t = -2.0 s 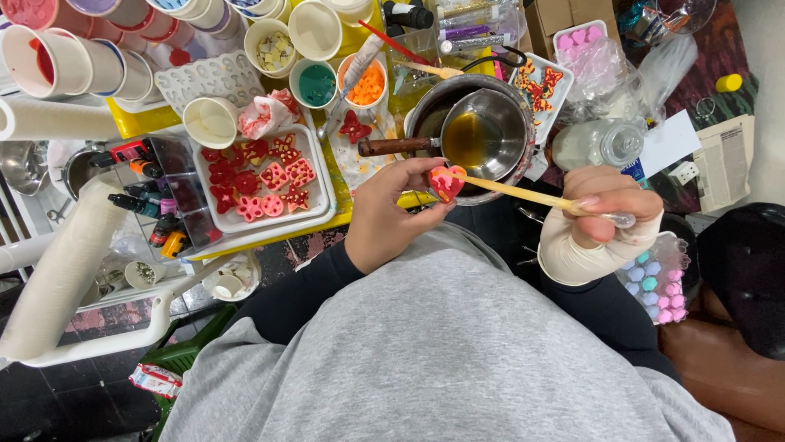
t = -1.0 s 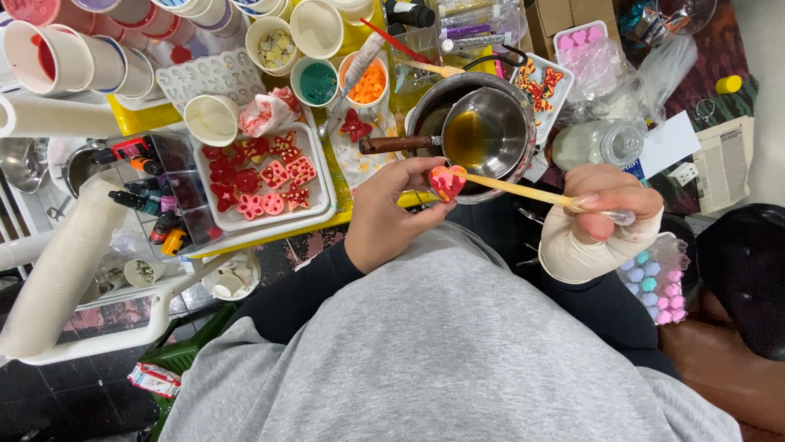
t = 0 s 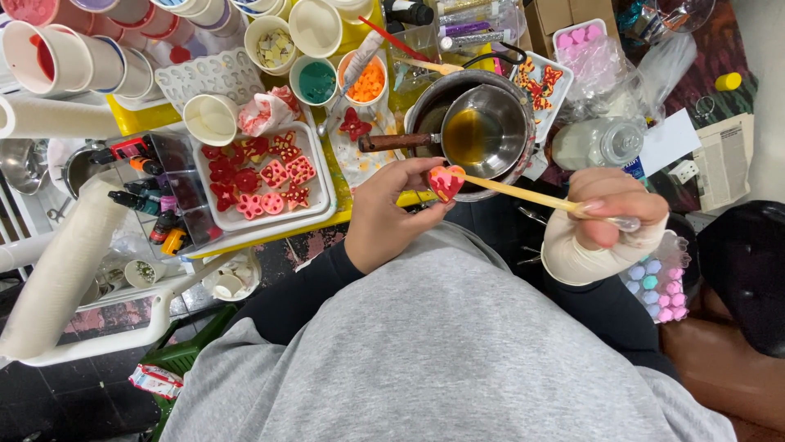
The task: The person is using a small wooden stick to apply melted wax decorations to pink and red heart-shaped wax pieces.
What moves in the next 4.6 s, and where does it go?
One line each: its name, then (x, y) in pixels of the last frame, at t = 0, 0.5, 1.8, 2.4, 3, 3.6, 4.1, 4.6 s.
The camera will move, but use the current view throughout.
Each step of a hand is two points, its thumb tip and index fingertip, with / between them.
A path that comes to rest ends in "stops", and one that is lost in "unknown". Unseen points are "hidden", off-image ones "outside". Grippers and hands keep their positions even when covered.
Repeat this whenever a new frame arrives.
pink and red wax heart: (445, 182) (447, 183) (426, 176) (421, 179) (422, 179) (439, 178) (463, 172) (456, 177)
wax-coated stick-like pipette: (543, 200) (539, 200) (551, 137) (512, 142) (514, 142) (556, 140) (571, 171) (551, 182)
left hand: (449, 203)/(438, 158) (450, 206)/(439, 158) (432, 199)/(418, 156) (427, 201)/(412, 159) (429, 200)/(414, 158) (442, 198)/(429, 155) (463, 195)/(456, 148) (458, 200)/(448, 153)
right hand: (590, 240)/(598, 208) (586, 239)/(592, 211) (600, 144)/(602, 142) (535, 139)/(547, 139) (534, 140)/(546, 136) (602, 150)/(610, 149) (639, 191)/(644, 183) (599, 197)/(609, 190)

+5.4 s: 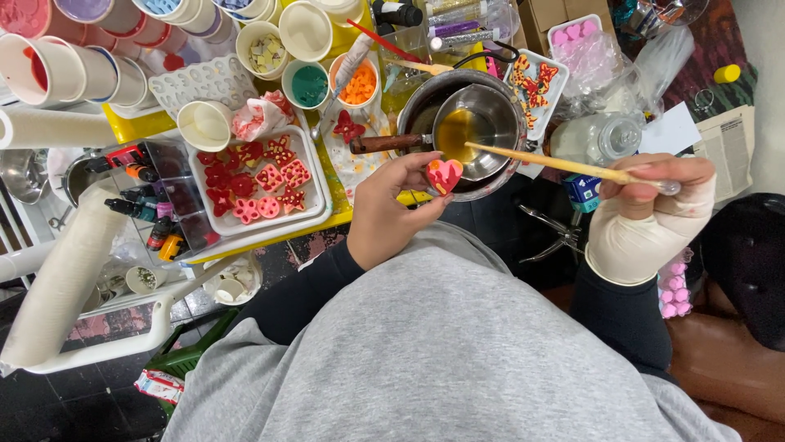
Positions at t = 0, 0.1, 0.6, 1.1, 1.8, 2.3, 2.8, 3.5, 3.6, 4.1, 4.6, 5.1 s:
pink and red wax heart: (444, 174) (441, 174) (429, 179) (425, 183) (428, 181) (428, 181) (430, 181) (430, 181) (428, 180) (337, 203) (298, 200) (319, 193)
wax-coated stick-like pipette: (569, 166) (571, 162) (555, 162) (514, 178) (508, 184) (503, 186) (507, 187) (523, 183) (534, 173) (556, 130) (541, 127) (547, 134)
left hand: (447, 198)/(437, 151) (446, 198)/(434, 152) (434, 200)/(421, 158) (431, 202)/(416, 161) (430, 203)/(416, 158) (431, 203)/(417, 159) (432, 203)/(418, 158) (434, 201)/(418, 158) (433, 203)/(417, 159) (344, 225)/(320, 194) (299, 215)/(272, 197) (320, 212)/(300, 193)
right hand: (636, 193)/(643, 177) (639, 186)/(648, 173) (630, 186)/(628, 169) (566, 193)/(573, 177) (555, 202)/(566, 186) (546, 204)/(560, 188) (555, 208)/(566, 192) (581, 204)/(586, 186) (606, 196)/(606, 174) (614, 133)/(609, 143) (589, 122)/(593, 129) (598, 129)/(600, 140)

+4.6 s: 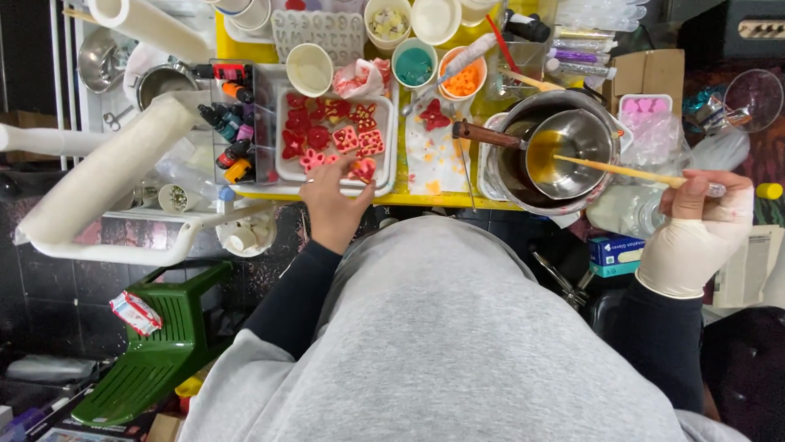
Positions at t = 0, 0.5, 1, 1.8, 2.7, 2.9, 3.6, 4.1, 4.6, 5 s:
pink and red wax heart: (363, 169) (382, 170) stops
wax-coated stick-like pipette: (637, 174) (640, 182) (636, 180) (641, 187) (635, 192) (638, 199) (641, 200) (629, 187) (625, 180) (625, 179)
red wax butterfly: (434, 115) (434, 115) (434, 115) (434, 115) (434, 115) (434, 115) (436, 146) (437, 166) (429, 164) (429, 164)
left hand: (369, 182)/(352, 157) (385, 187)/(374, 163) (379, 180)/(367, 158) (378, 190)/(372, 161) (401, 176)/(387, 151) (435, 152)/(429, 136) (452, 141)/(443, 105) (441, 174)/(422, 153) (318, 187)/(295, 178) (325, 177)/(296, 163)
right hand: (691, 183)/(688, 192) (698, 193)/(692, 204) (691, 192)/(689, 195) (697, 196)/(694, 203) (692, 199)/(686, 206) (687, 205)/(681, 212) (695, 207)/(686, 214) (684, 195)/(680, 203) (679, 188)/(678, 197) (683, 190)/(680, 196)

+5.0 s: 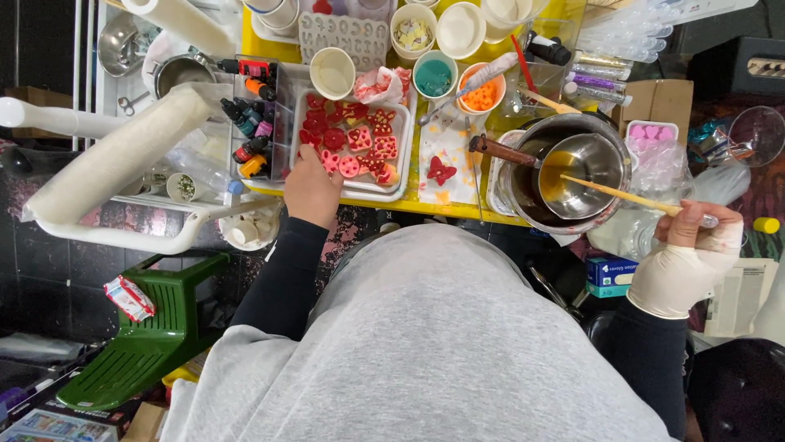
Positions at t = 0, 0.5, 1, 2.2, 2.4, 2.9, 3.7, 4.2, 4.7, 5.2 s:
wax-coated stick-like pipette: (635, 198) (633, 201) (631, 199) (627, 196) (627, 195) (628, 198) (633, 207) (634, 210) (633, 208) (634, 221)
pink wax flower with red dots: (328, 161) (330, 160) (327, 160) (335, 165) (334, 163) (335, 162) (348, 146) (356, 150) (385, 138) (468, 120)
left hand: (339, 173)/(312, 157) (338, 172)/(313, 151) (340, 170)/(310, 147) (325, 156)/(322, 158) (331, 159)/(315, 156) (346, 169)/(321, 153) (325, 160)/(311, 128) (344, 164)/(339, 146) (368, 156)/(365, 139) (446, 139)/(453, 130)
right hand: (691, 211)/(687, 218) (685, 214)/(682, 220) (686, 207)/(678, 217) (682, 204)/(677, 213) (682, 203)/(675, 213) (683, 208)/(677, 216) (686, 217)/(681, 225) (687, 217)/(683, 225) (686, 219)/(679, 225) (683, 229)/(676, 236)

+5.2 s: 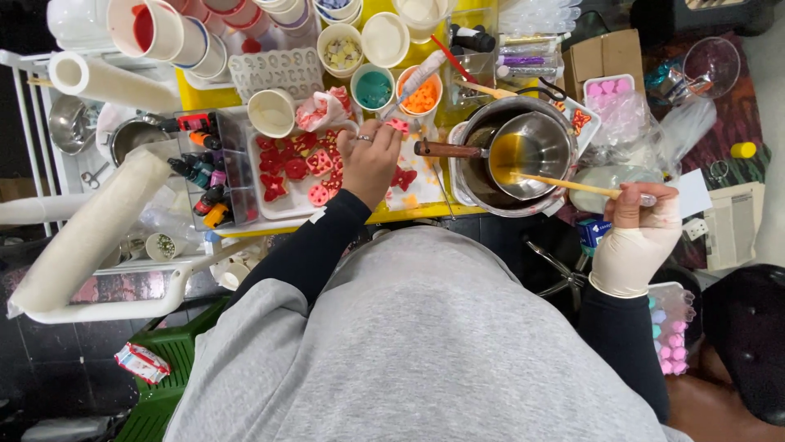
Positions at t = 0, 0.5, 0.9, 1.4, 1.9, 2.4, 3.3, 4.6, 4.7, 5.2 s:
wax-coated stick-like pipette: (584, 188) (573, 177) (569, 184) (562, 176) (538, 185) (509, 201) (511, 195) (505, 216) stops
left hand: (390, 144)/(395, 134) (382, 171)/(403, 150) (400, 180)/(413, 154) (392, 177)/(395, 166) (460, 230)/(468, 232) (513, 218)/(512, 233) (511, 211)/(511, 223) (505, 197)/(503, 208) (506, 196)/(503, 207) (503, 194)/(501, 200)
right hand: (630, 186)/(628, 193) (604, 188)/(612, 190) (601, 184)/(611, 194) (582, 190)/(598, 185) (534, 209)/(562, 214) (506, 236)/(515, 234) (504, 238)/(512, 238) (491, 249)/(510, 242) stops

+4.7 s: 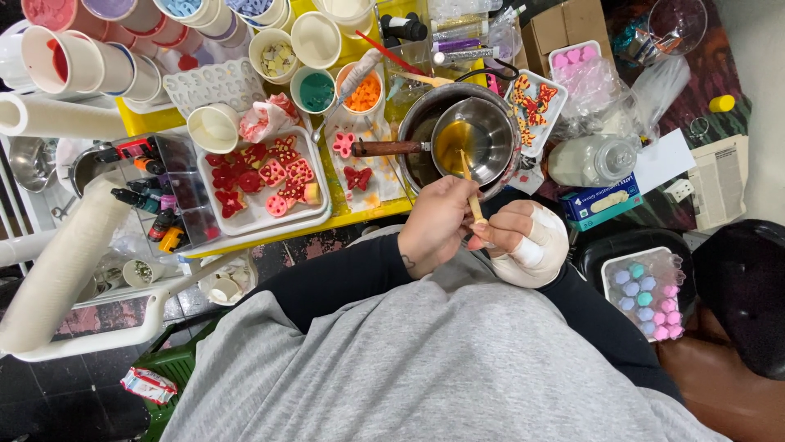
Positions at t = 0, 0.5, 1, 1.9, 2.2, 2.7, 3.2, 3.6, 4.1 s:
wax-coated stick-like pipette: (473, 201) (471, 200) (472, 205) (474, 215) (477, 221) (488, 215) (491, 190) (481, 177) (481, 177)
left hand: (475, 181)/(474, 192) (471, 179)/(470, 185) (470, 175)/(469, 184) (464, 164)/(464, 173) (466, 162)/(466, 169) (474, 169)/(489, 189) (479, 173)/(506, 192) (488, 199)/(500, 212) (485, 192)/(499, 200)
right hand: (461, 237)/(475, 229) (460, 239)/(475, 231) (463, 243)/(476, 239) (462, 271)/(479, 259) (462, 276)/(479, 266) (473, 260)/(490, 253) (489, 234)/(504, 233) (492, 226)/(482, 227) (486, 235)/(484, 235)

